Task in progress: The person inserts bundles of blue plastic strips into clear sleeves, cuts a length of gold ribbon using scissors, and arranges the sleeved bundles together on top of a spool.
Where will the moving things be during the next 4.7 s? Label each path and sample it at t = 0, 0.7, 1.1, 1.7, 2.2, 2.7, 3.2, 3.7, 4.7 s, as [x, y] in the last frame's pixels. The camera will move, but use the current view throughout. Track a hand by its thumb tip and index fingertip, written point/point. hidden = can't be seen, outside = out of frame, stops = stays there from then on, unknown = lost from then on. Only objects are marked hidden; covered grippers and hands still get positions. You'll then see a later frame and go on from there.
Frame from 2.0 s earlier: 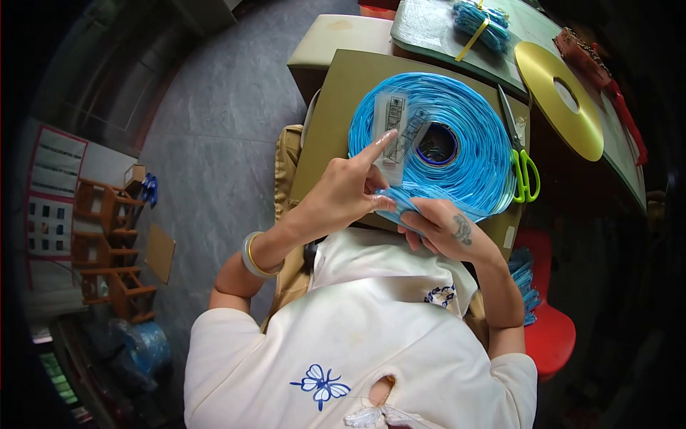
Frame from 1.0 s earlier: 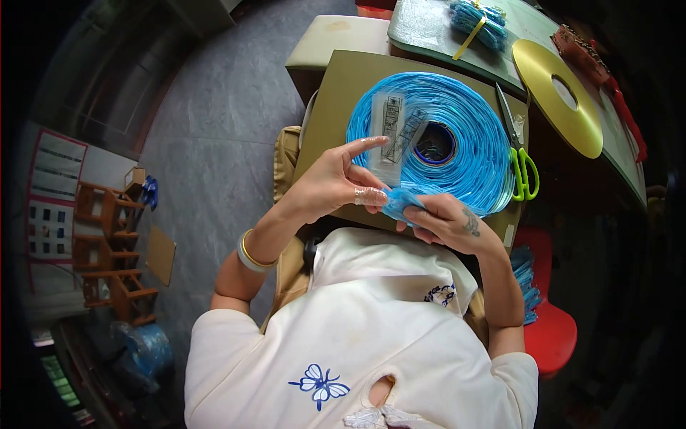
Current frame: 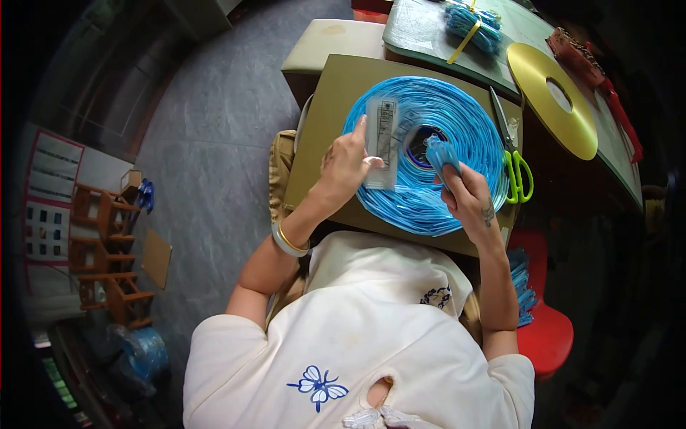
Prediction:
bundle of blue plastic strips: [445, 163] [421, 181] [425, 171] [435, 166] [407, 181] [408, 183] [408, 184] [413, 177] [409, 171]
clear printed plastic sleeve: [394, 137] [377, 149] [390, 168] [365, 146] [360, 145] [362, 141] [363, 141] [357, 145] [353, 145]
left hand: [369, 158]/[361, 114] [360, 150]/[346, 107] [388, 187]/[390, 151] [373, 161]/[381, 159] [357, 150]/[369, 155] [353, 153]/[369, 154] [358, 156]/[375, 158] [376, 168]/[382, 160] [380, 170]/[378, 149]
right hand: [444, 170]/[436, 189] [421, 179]/[416, 191] [429, 171]/[417, 178] [433, 181]/[423, 185] [412, 197]/[403, 183] [416, 196]/[404, 175] [417, 195]/[404, 177] [418, 189]/[407, 174] [404, 182]/[400, 179]

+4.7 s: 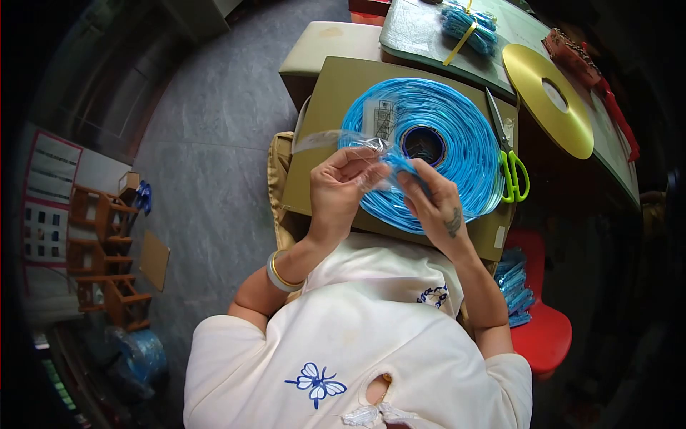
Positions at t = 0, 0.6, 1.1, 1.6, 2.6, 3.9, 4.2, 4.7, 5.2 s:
clear printed plastic sleeve: [350, 145] [356, 148] [362, 142] [365, 148] [365, 149] [363, 158] [361, 147] [361, 149] [356, 146]
left hand: [377, 169]/[375, 149] [377, 166]/[379, 143] [388, 165]/[382, 146] [363, 155]/[369, 158] [360, 155]/[371, 156] [357, 160]/[376, 161] [368, 167]/[375, 154] [384, 177]/[383, 150] [378, 171]/[376, 149]
right hand: [401, 181]/[396, 178] [405, 183]/[399, 186] [401, 180]/[395, 187] [405, 175]/[394, 185] [411, 182]/[405, 191] [416, 183]/[408, 191] [404, 185]/[399, 197] [405, 184]/[401, 192] [400, 178]/[396, 187]

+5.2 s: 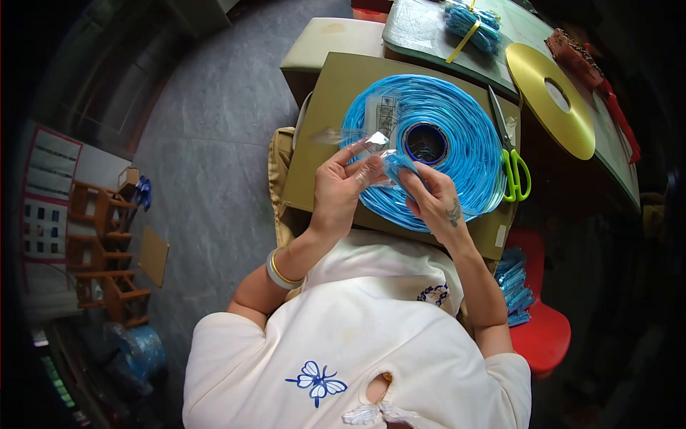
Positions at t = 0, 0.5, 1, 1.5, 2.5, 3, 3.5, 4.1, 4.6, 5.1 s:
bundle of blue plastic strips: [403, 171] [402, 173] [403, 171] [403, 170] [398, 177] [398, 180] [399, 179] [400, 187] stops
left hand: [380, 167]/[378, 145] [374, 161]/[380, 150] [382, 166]/[379, 148] [382, 165]/[382, 149] [392, 188]/[393, 157] [397, 188]/[396, 160] [402, 194]/[403, 169] [390, 183]/[393, 167] [389, 175]/[390, 159] [395, 177]/[401, 165]
right hand: [403, 175]/[399, 184] [403, 177]/[396, 185] [401, 174]/[394, 181] [402, 168]/[393, 172] [391, 198]/[388, 192] [397, 195]/[395, 199] [397, 190]/[398, 206] [387, 189]/[386, 207] [395, 185]/[386, 196] [397, 182]/[392, 197]

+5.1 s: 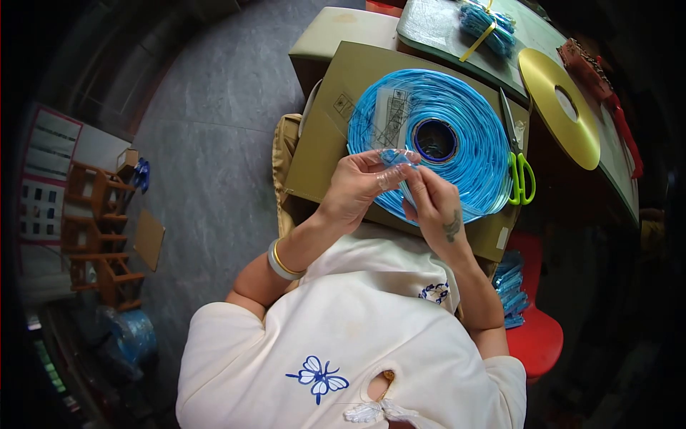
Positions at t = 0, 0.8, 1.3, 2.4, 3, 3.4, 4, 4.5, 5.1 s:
bundle of blue plastic strips: [406, 182] [409, 172] [401, 183] [410, 173] [404, 172] [437, 160] [421, 184] [434, 177] [422, 188]
clear printed plastic sleeve: [368, 128] [373, 111] [356, 115] [361, 106] [354, 110] [343, 111] [384, 111] [396, 131] [398, 119]
left hand: [407, 171]/[413, 159] [401, 165]/[401, 158] [398, 154]/[398, 145] [383, 150]/[389, 132] [373, 140]/[376, 127] [357, 134]/[363, 120] [385, 160]/[391, 133] [390, 169]/[383, 136] [403, 173]/[398, 116]
right hand: [408, 176]/[402, 191] [405, 184]/[397, 199] [397, 191]/[392, 209] [411, 181]/[398, 194] [406, 184]/[393, 198] [433, 170]/[417, 183] [418, 187]/[406, 201] [436, 182]/[421, 196] [426, 194]/[412, 207]

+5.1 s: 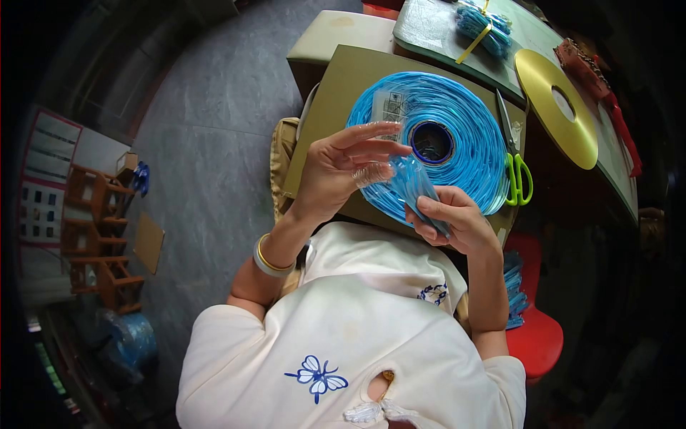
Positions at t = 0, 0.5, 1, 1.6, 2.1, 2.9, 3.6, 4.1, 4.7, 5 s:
bundle of blue plastic strips: [418, 190] [412, 201] [415, 189] [414, 181] [417, 174] [413, 174] [419, 190] [447, 158] [396, 196] [388, 194]
clear printed plastic sleeve: [389, 124] [389, 124] [389, 124] [389, 124] [389, 124] hidden hidden [385, 141] [383, 135] [381, 136]
left hand: [398, 175]/[393, 119] [391, 184]/[396, 134] [404, 188]/[401, 132] [401, 177]/[404, 150] [406, 169]/[406, 131] [404, 162]/[395, 97] [419, 167]/[404, 102] [376, 181]/[358, 136] [380, 146]/[340, 101] [383, 151]/[343, 102]
right hand: [421, 195]/[408, 209] [414, 218]/[405, 232] [414, 195]/[408, 212] [410, 194]/[409, 211] [412, 184]/[410, 202] [406, 185]/[402, 187] [406, 183]/[396, 187] [442, 159]/[432, 172] [402, 207]/[393, 178] [402, 213]/[389, 168]

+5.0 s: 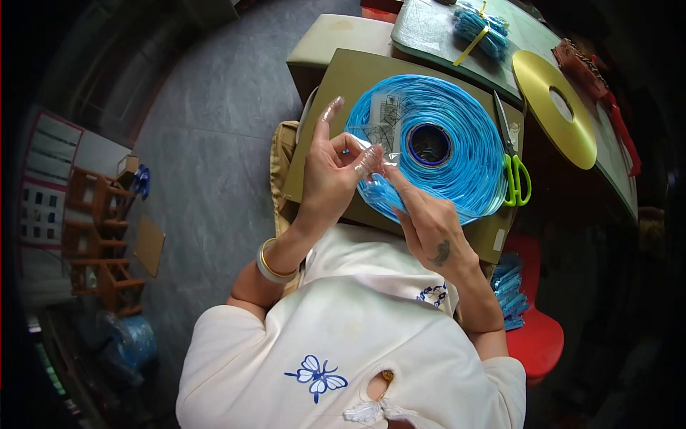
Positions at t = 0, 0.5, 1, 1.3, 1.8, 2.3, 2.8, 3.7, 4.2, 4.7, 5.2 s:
bundle of blue plastic strips: [386, 195] [393, 191] [381, 193] [397, 189] [386, 196] [387, 195] [385, 196] [443, 180] [434, 187] [439, 177] [422, 184]
clear printed plastic sleeve: [377, 138] [357, 126] [378, 129] [364, 124] [380, 122] [372, 122] [373, 127] [434, 157] [432, 160] [379, 145] [380, 141]
left hand: [380, 153]/[341, 105] [367, 142]/[330, 101] [379, 151]/[352, 107] [360, 142]/[334, 104] [378, 154]/[344, 109] [370, 148]/[339, 107] [375, 150]/[342, 110] [415, 202]/[387, 118] [410, 198]/[412, 201] [376, 147]/[384, 151] [374, 145]/[388, 155]
right hand: [400, 214]/[386, 170] [399, 207]/[394, 162] [385, 207]/[387, 155] [396, 202]/[404, 151] [390, 215]/[396, 154] [395, 213]/[392, 165] [396, 209]/[402, 153] [441, 190]/[426, 190] [431, 195]/[419, 195] [435, 183]/[423, 191] [419, 189]/[419, 203]

